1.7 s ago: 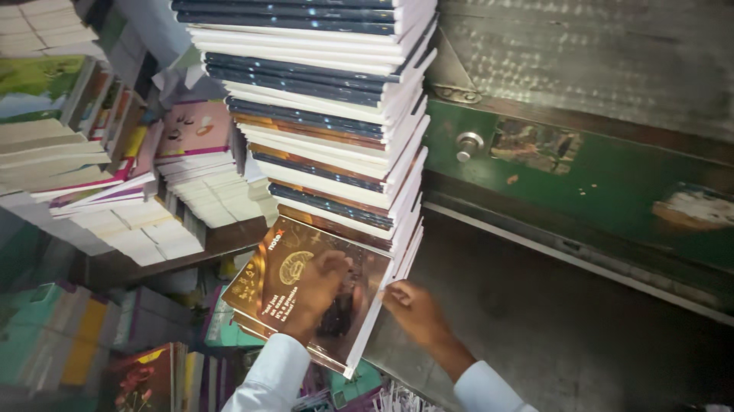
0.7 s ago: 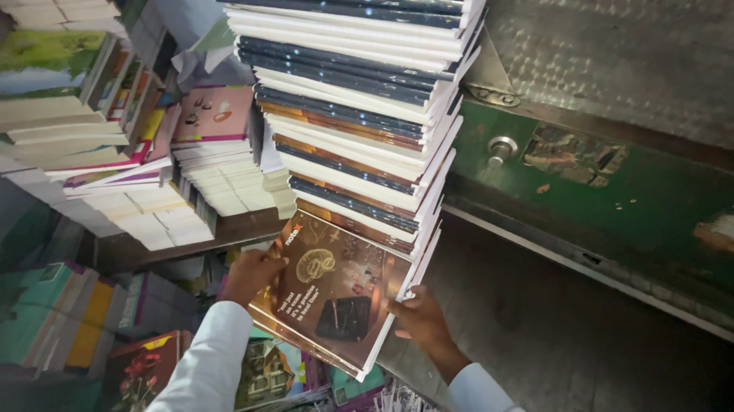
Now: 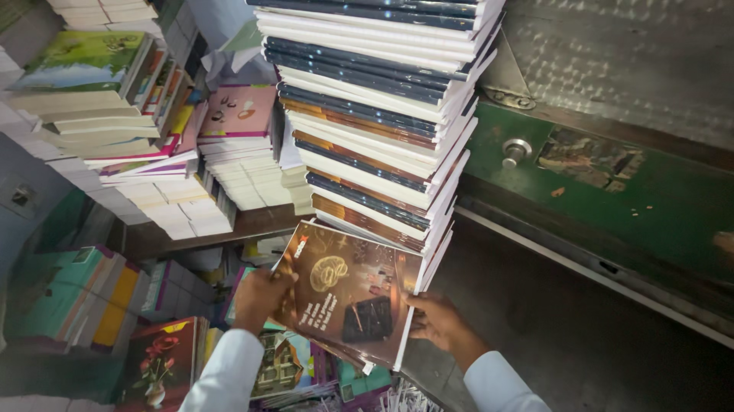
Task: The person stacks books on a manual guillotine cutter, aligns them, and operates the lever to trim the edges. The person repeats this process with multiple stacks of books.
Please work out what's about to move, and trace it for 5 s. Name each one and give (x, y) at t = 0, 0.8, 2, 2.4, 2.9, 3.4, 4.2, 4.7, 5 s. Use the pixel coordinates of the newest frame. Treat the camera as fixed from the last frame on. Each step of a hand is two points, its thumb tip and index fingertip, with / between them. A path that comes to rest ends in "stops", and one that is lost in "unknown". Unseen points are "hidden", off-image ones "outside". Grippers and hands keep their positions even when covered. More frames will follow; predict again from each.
bundle of brown notebooks: (347, 295) (390, 339) (661, 347) (661, 350) (666, 345) (670, 343) (671, 329) (677, 333) (678, 332)
left hand: (294, 279)/(281, 284) (328, 351)/(330, 356) (595, 330)/(595, 306) (591, 330)/(598, 313) (599, 327)/(594, 281) (595, 322)/(604, 300) (601, 306)/(610, 294) (601, 316)/(610, 295) (600, 314)/(608, 294)
right hand: (405, 296)/(403, 301) (451, 314)/(444, 311) outside (730, 401)/outside (730, 389)/outside outside (721, 362)/outside (688, 339)/(678, 308) (679, 327)/(662, 302)

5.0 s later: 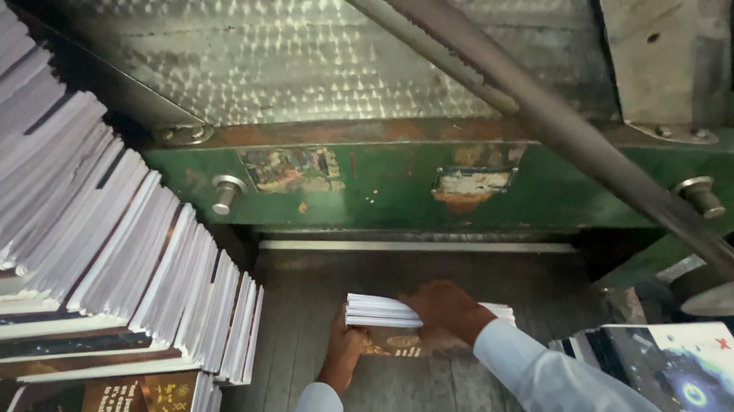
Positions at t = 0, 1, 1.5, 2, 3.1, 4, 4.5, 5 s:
bundle of brown notebooks: (422, 324) (429, 300) (425, 284) (423, 246) (417, 204) (421, 197) (421, 216) (421, 216)
left hand: (364, 334)/(367, 306) (387, 305)/(387, 316) (358, 290)/(356, 294) (397, 293)/(399, 301) (378, 233)/(375, 235) (388, 221)/(389, 221) (395, 242)/(389, 238) (441, 261)/(439, 248)
right hand: (416, 325)/(401, 303) (452, 332)/(449, 327) (438, 320)/(432, 314) (433, 280)/(431, 270) (434, 231)/(433, 223) (448, 215)/(443, 218) (451, 252)/(445, 240) (476, 238)/(461, 233)

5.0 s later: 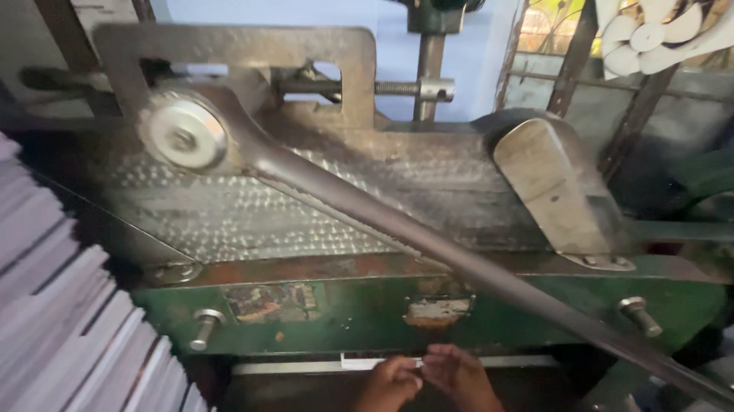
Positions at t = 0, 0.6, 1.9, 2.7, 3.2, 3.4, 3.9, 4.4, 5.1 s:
dark metal clamp handwheel: (438, 6) (438, 6) outside (421, 1) (418, 20) (412, 12) outside outside outside
left hand: (417, 386)/(414, 368) (435, 394)/(434, 355) outside outside outside outside outside outside outside
right hand: (449, 355)/(435, 350) (462, 370)/(451, 349) outside outside outside outside outside outside outside

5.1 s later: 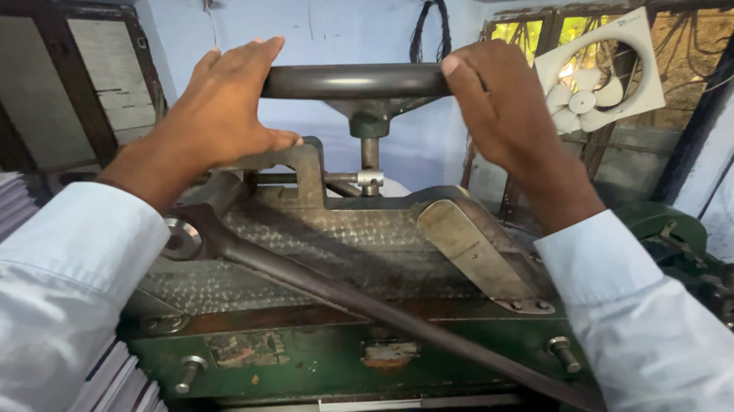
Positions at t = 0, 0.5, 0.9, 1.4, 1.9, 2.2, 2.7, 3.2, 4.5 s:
dark metal clamp handwheel: (365, 85) (370, 87) (372, 88) (364, 78) (376, 84) (374, 84) (380, 78) (381, 75) (386, 74)
left hand: (295, 143)/(274, 38) (300, 141)/(279, 38) (316, 133)/(307, 75) (374, 114)/(356, 77) (370, 108)/(358, 87) (367, 110)/(352, 87) (330, 96)/(311, 80) (297, 91)/(275, 83) (329, 102)/(310, 67)
right hand: (452, 70)/(452, 74) (481, 59)/(491, 83) (494, 52)/(494, 74) (497, 54)/(494, 56) (486, 65)/(488, 73) (504, 48)/(495, 68) (527, 36)/(509, 50) (534, 26)/(514, 54) (519, 50)/(500, 49)

